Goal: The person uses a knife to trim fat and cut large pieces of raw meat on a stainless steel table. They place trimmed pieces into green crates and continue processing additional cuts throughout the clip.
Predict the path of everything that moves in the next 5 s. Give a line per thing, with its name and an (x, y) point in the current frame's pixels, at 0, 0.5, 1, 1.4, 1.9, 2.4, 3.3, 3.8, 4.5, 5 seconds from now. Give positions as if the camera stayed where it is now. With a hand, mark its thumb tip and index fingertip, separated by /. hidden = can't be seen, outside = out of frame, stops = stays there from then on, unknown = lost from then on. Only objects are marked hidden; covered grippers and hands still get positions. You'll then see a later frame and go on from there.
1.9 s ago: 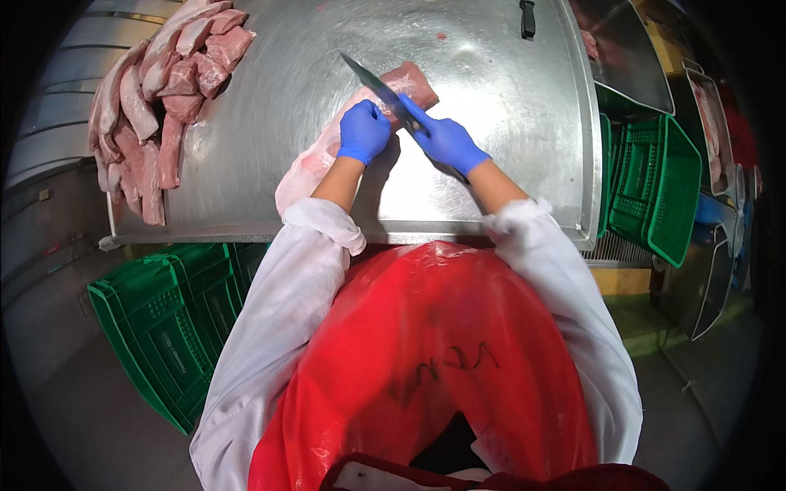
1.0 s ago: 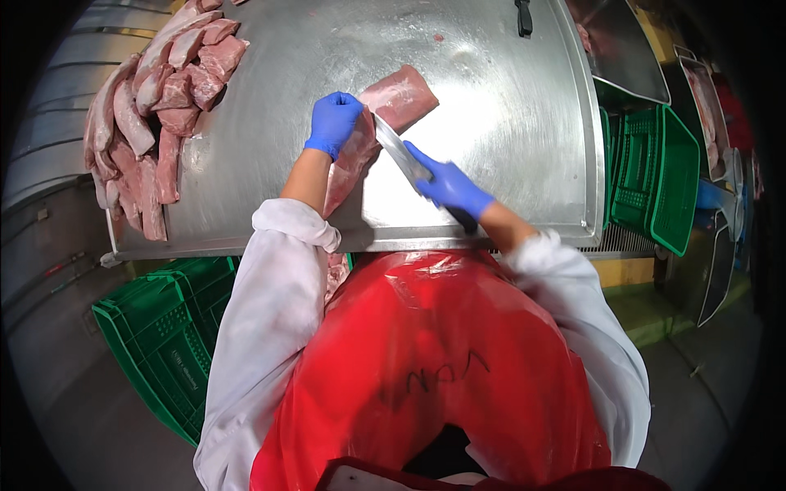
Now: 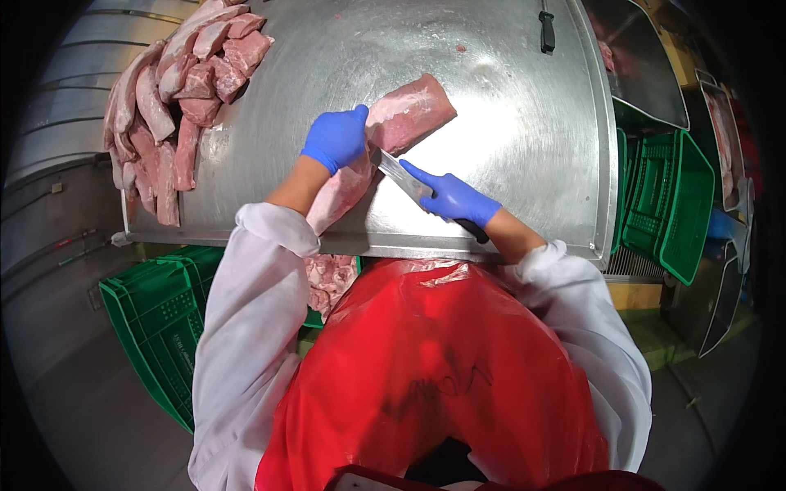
large black-handled knife: (420, 193) (403, 194) (357, 199) (356, 217) (339, 239) (300, 263) (451, 113) (458, 206) (427, 106) (414, 162)
pork loin: (368, 145) (368, 140) (362, 145) (351, 157) (328, 178) (336, 179) (349, 157) (364, 146) (393, 132) (373, 138)
strip of pork fat: (370, 145) (353, 148) (327, 169) (276, 201) (221, 244) (144, 280) hidden hidden hidden hidden
left hand: (364, 133)/(356, 123) (353, 114)/(350, 104) (328, 113)/(328, 105) (251, 142)/(256, 134) (168, 194)/(172, 182) (86, 327)/(78, 312) (299, 198)/(289, 184) (322, 186)/(309, 172) (407, 96)/(397, 103) (388, 80)/(382, 88)
right hand: (414, 187)/(395, 150) (400, 200)/(383, 160) (361, 205)/(348, 169) (363, 227)/(348, 187) (343, 246)/(326, 206) (308, 269)/(282, 241) (446, 129)/(448, 95) (462, 219)/(456, 175) (427, 114)/(437, 77) (412, 171)/(412, 126)

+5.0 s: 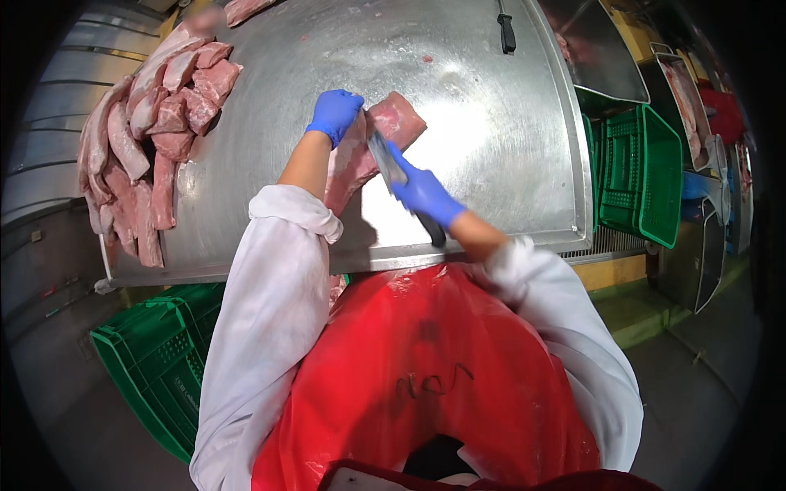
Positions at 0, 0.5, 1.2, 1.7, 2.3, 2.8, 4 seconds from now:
large black-handled knife: (395, 176) (382, 170) (373, 204) (339, 191) (330, 219) (309, 224) (325, 164)
pork loin: (354, 157) (351, 160) (340, 172) (335, 173) (324, 182) (308, 194) (342, 168)
thin strip of pork fat: (361, 120) (348, 113) (304, 122) (274, 129) (223, 162) (190, 204) (687, 226)
left hand: (361, 98)/(355, 108) (347, 88)/(348, 93) (287, 87)/(293, 92) (246, 90)/(249, 92) (176, 125)/(177, 130) (120, 193)/(123, 193) unknown
right hand: (394, 184)/(389, 141) (381, 178)/(378, 141) (376, 211)/(363, 176) (352, 206)/(335, 170) (335, 227)/(322, 192) (315, 230)/(299, 200) (325, 174)/(308, 135)

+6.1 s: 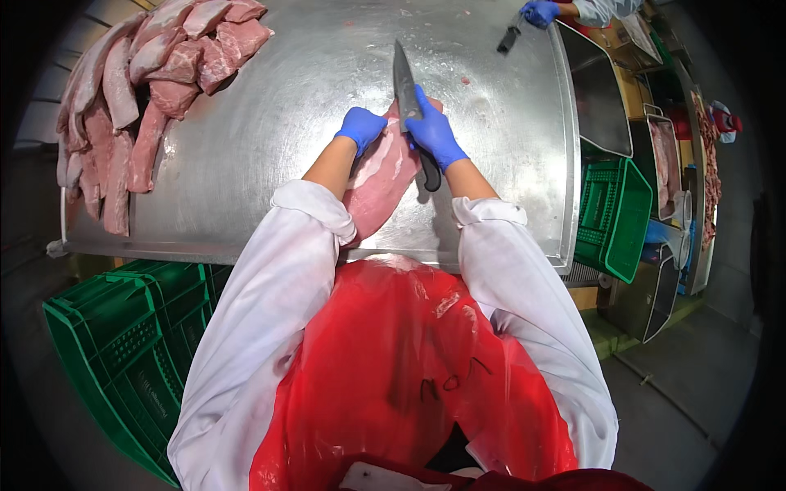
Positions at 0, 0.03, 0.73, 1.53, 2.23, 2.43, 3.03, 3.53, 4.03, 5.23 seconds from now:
large black-handled knife: (411, 115) (406, 118) (411, 160) (390, 174) (352, 204) (377, 246) (384, 177) (425, 129) (444, 139) (436, 170)
pork loin: (388, 166) (386, 167) (388, 172) (386, 173) (376, 176) (370, 186) (366, 187) (380, 168) (398, 172) (388, 183)
strip of pork fat: hidden hidden (391, 123) (382, 132) (331, 169) (278, 190) (207, 327) hidden hidden hidden
left hand: (382, 125)/(376, 129) (381, 127)/(377, 132) (387, 116)/(388, 121) (386, 110)/(389, 111) (305, 127)/(313, 120) (215, 178)/(216, 155) (140, 396)/(138, 383) (383, 128)/(385, 129) (409, 132)/(404, 137) (393, 139)/(394, 145)
right hand: (412, 117)/(420, 86) (403, 120)/(409, 89) (413, 167)/(408, 135) (390, 183)/(384, 148) (361, 214)/(346, 181) (383, 252)/(358, 220) (382, 181)/(371, 144) (421, 138)/(435, 105) (439, 153)/(457, 120) (434, 181)/(451, 144)

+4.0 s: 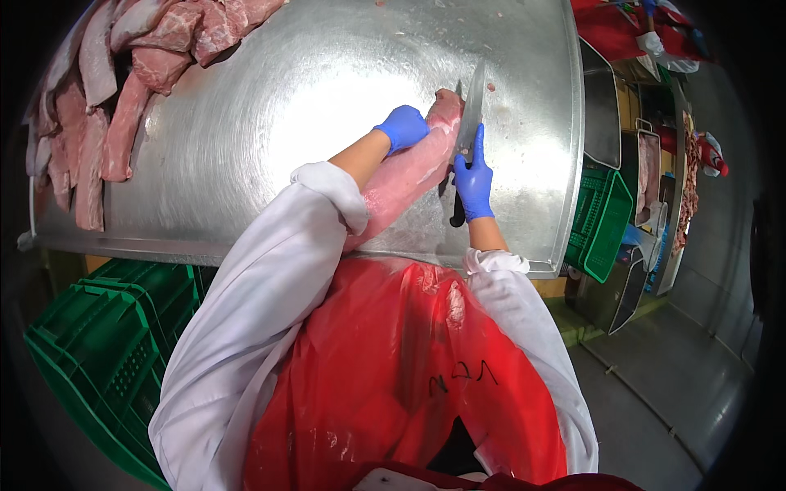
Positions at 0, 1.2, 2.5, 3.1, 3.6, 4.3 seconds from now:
large black-handled knife: (465, 145) (461, 180) (430, 178) (430, 252) (358, 263) (405, 191)
pork loin: (410, 169) (403, 183) (395, 203) (412, 238) (509, 411) (384, 198)
strip of pork trimming: hidden hidden (465, 155) (438, 201) (384, 320) hidden
left hand: (425, 128)/(417, 131) (412, 136)/(409, 141) (464, 166)/(450, 166) (467, 180)/(453, 179) (302, 364)/(297, 320) (366, 234)/(358, 204)
right hand: (459, 158)/(482, 127) (459, 192)/(479, 156) (429, 188)/(435, 151) (436, 258)/(418, 219) (364, 266)/(338, 232) (411, 205)/(407, 166)

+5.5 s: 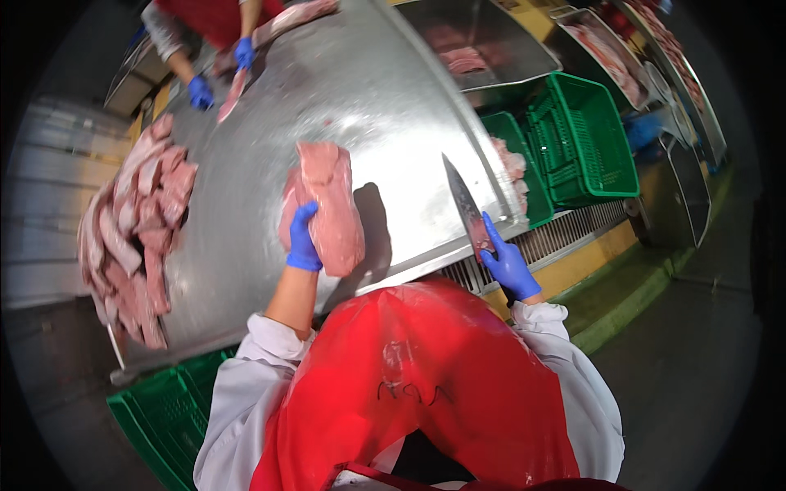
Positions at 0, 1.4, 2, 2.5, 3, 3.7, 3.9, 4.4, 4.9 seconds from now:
large black-handled knife: (479, 233) (508, 200) (409, 189) (357, 210) (330, 208) (417, 231) (404, 202) (413, 209) (416, 212)
pork loin: (327, 206) (476, 4) hidden hidden hidden hidden hidden hidden hidden
long pork loin: (156, 280) (156, 280) (156, 280) (154, 267) (157, 265) (208, 245) (226, 222) (243, 200) (273, 214)
left hand: (311, 206)/(330, 183) (392, 64)/(388, 57) (208, 269)/(196, 271) (170, 272)/(150, 274) (180, 272)/(164, 271) (250, 239)/(236, 249) (279, 218)/(274, 205) (259, 248)/(232, 229) (279, 229)/(275, 227)
right hand: (485, 254)/(489, 214) (511, 225)/(518, 192) (416, 205)/(411, 168) (361, 228)/(359, 190) (335, 226)/(330, 186) (422, 246)/(420, 206) (411, 219)/(408, 183) (422, 231)/(417, 196) (421, 230)/(418, 195)

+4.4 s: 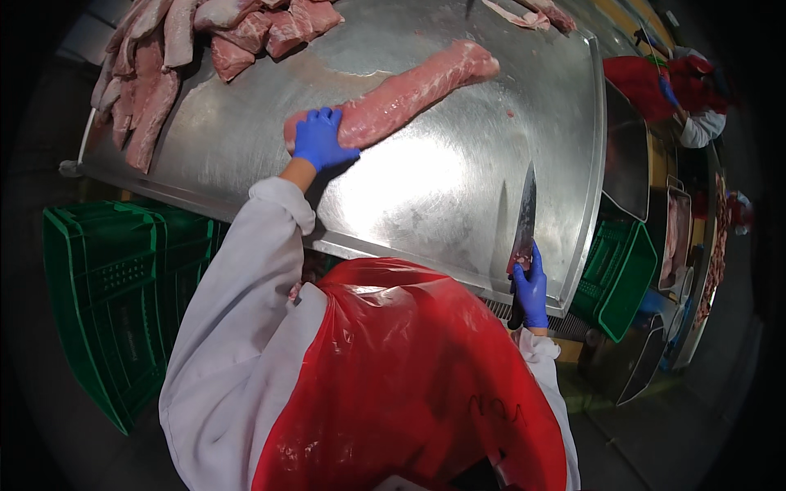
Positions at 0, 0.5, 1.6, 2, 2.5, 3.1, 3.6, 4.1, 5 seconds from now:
large black-handled knife: (523, 245) (524, 250) (432, 157) (402, 171) (455, 224) (523, 265) (553, 298) (543, 242) (551, 170)
long pork loin: (393, 102) (410, 141) (400, 138) (397, 134) (400, 134) (402, 127) (502, 173) (515, 214) (502, 194)
small meat scrap: hidden hidden hidden (378, 145) (282, 185) hidden hidden hidden hidden
left hand: (354, 153)/(338, 110) (392, 154)/(386, 148) (381, 150)/(376, 152) (376, 147)/(372, 149) (275, 193)/(270, 185) (405, 148)/(376, 125) (456, 174)/(458, 142) (527, 200)/(546, 182) (525, 153)/(538, 142)
right hand: (517, 267)/(534, 239) (518, 266)/(535, 239) (428, 171)/(438, 142) (405, 179)/(395, 145) (466, 254)/(455, 212) (516, 283)/(532, 246) (544, 305)/(565, 286) (535, 245)/(551, 235) (547, 173)/(565, 155)

